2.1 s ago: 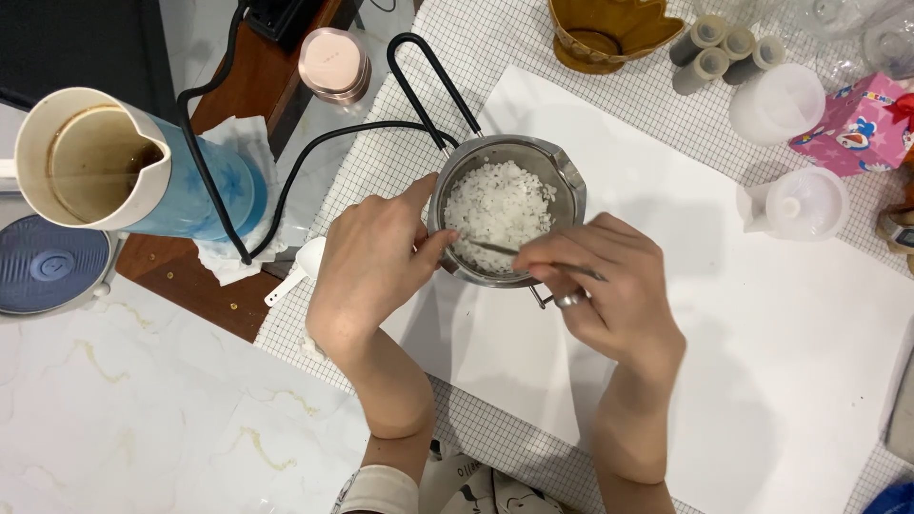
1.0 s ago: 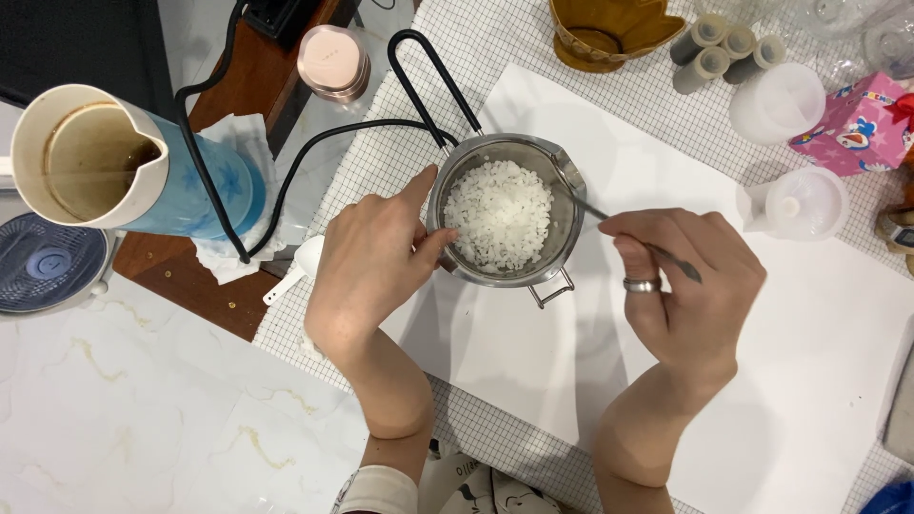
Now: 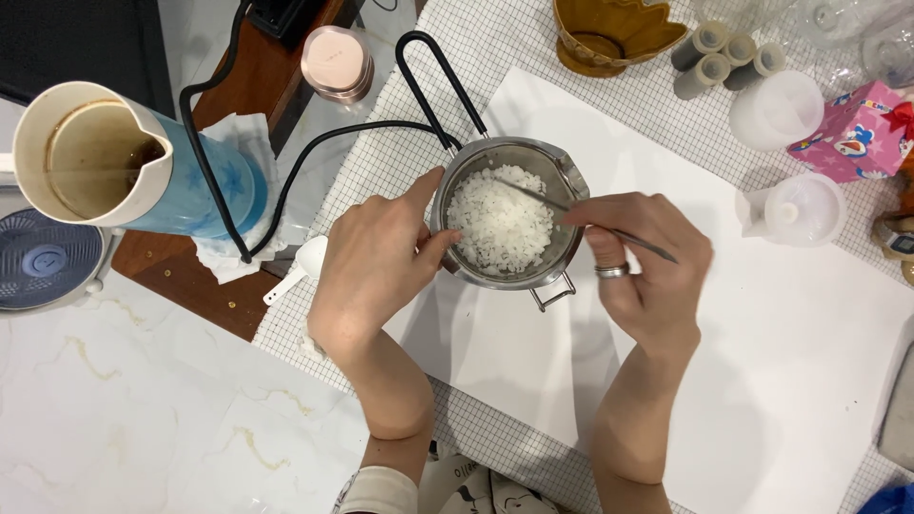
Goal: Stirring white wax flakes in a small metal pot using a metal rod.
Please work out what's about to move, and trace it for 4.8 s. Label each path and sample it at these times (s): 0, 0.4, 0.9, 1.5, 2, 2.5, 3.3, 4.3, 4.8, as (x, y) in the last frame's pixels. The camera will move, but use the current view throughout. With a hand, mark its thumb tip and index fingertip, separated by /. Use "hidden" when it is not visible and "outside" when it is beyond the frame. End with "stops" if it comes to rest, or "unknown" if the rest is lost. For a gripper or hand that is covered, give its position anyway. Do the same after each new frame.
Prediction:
thin metal stirring rod: (583, 218) (585, 213) (615, 213) (529, 225) (585, 256) (531, 230) (534, 251) (528, 253) (617, 247)
left hand: (452, 235)/(449, 186) (452, 234)/(451, 188) (451, 233)/(453, 180) (448, 235)/(443, 197) (442, 224)/(435, 203) (440, 228)/(439, 191) (439, 231)/(435, 189) stops
right hand: (600, 219)/(571, 225) (603, 213)/(574, 222) (619, 206)/(595, 222) (552, 231)/(520, 234) (581, 247)/(577, 259) (531, 232)/(516, 237) (521, 251)/(509, 253) (515, 250)/(507, 252) (598, 242)/(592, 265)

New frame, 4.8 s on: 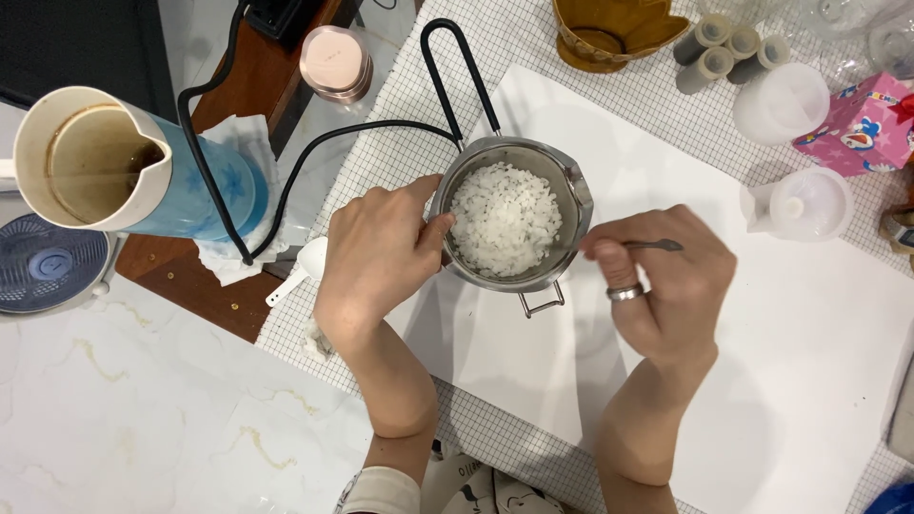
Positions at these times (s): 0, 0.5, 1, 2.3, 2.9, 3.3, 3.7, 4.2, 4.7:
thin metal stirring rod: (617, 244) (575, 211) (537, 258) (624, 227) (539, 226) (607, 247) (521, 254) (608, 247) (586, 213)
left hand: (438, 228)/(431, 188) (440, 227)/(431, 190) (440, 226)/(428, 190) (438, 216)/(434, 208) (440, 227)/(431, 192) (438, 224)/(428, 200) stops
right hand: (598, 239)/(593, 263) (571, 212)/(581, 246) (523, 255)/(516, 261) (633, 223)/(606, 228) (537, 226)/(527, 225) (593, 241)/(585, 257) (520, 251)/(501, 262) (586, 235)/(585, 263) (578, 211)/(588, 246)

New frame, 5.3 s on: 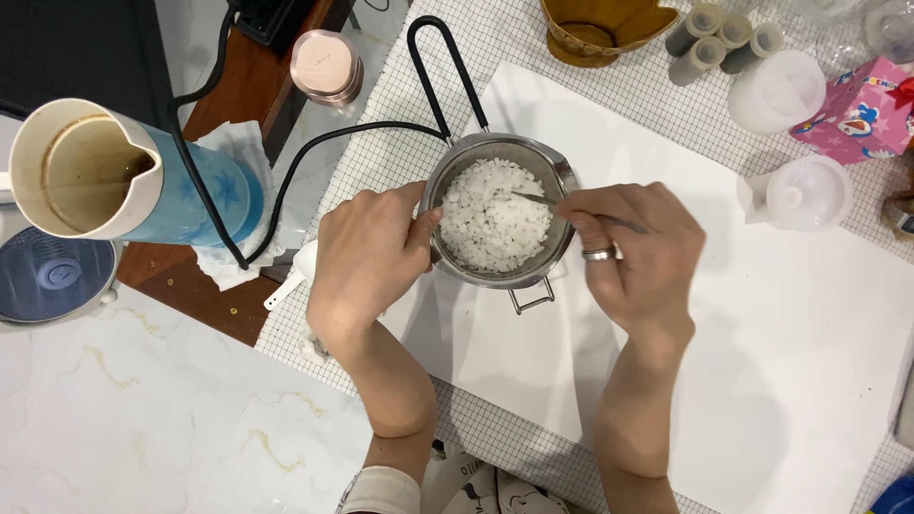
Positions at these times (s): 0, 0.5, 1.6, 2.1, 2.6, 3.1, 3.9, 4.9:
thin metal stirring rod: (578, 211) (526, 244) (560, 261) (599, 213) (615, 259) (572, 206) (583, 212) (578, 250)
left hand: (427, 221)/(421, 224) (428, 220)/(421, 229) (429, 217)/(420, 195) (429, 217)/(419, 202) (429, 216)/(424, 184) (433, 213)/(429, 185) (434, 217)/(429, 194) (427, 215)/(423, 187)
right hand: (573, 208)/(576, 242) (510, 238)/(507, 252) (544, 267)/(533, 264) (590, 204)/(572, 215) (589, 256)/(577, 269) (562, 200)/(556, 211) (568, 207)/(578, 239) (556, 242)/(558, 257)

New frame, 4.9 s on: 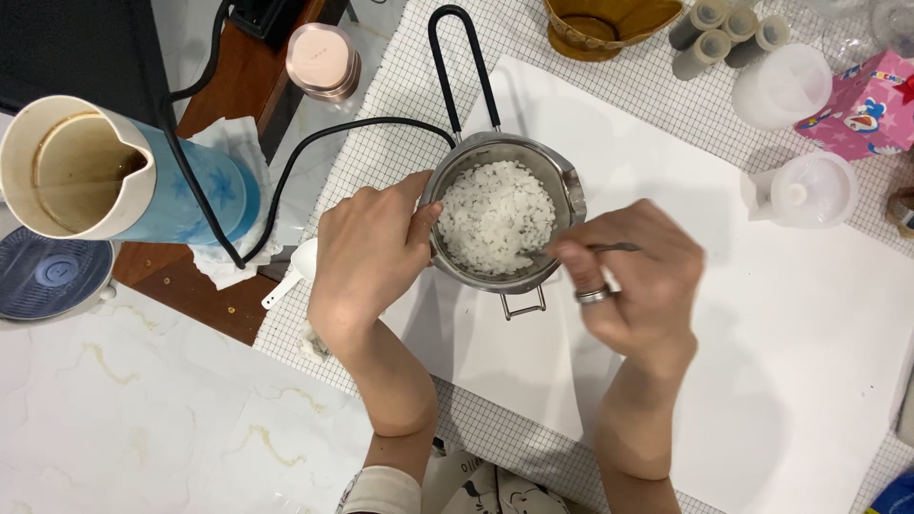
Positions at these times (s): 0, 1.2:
thin metal stirring rod: (581, 250) (524, 227)
right hand: (558, 241)/(560, 256) (515, 231)/(506, 229)

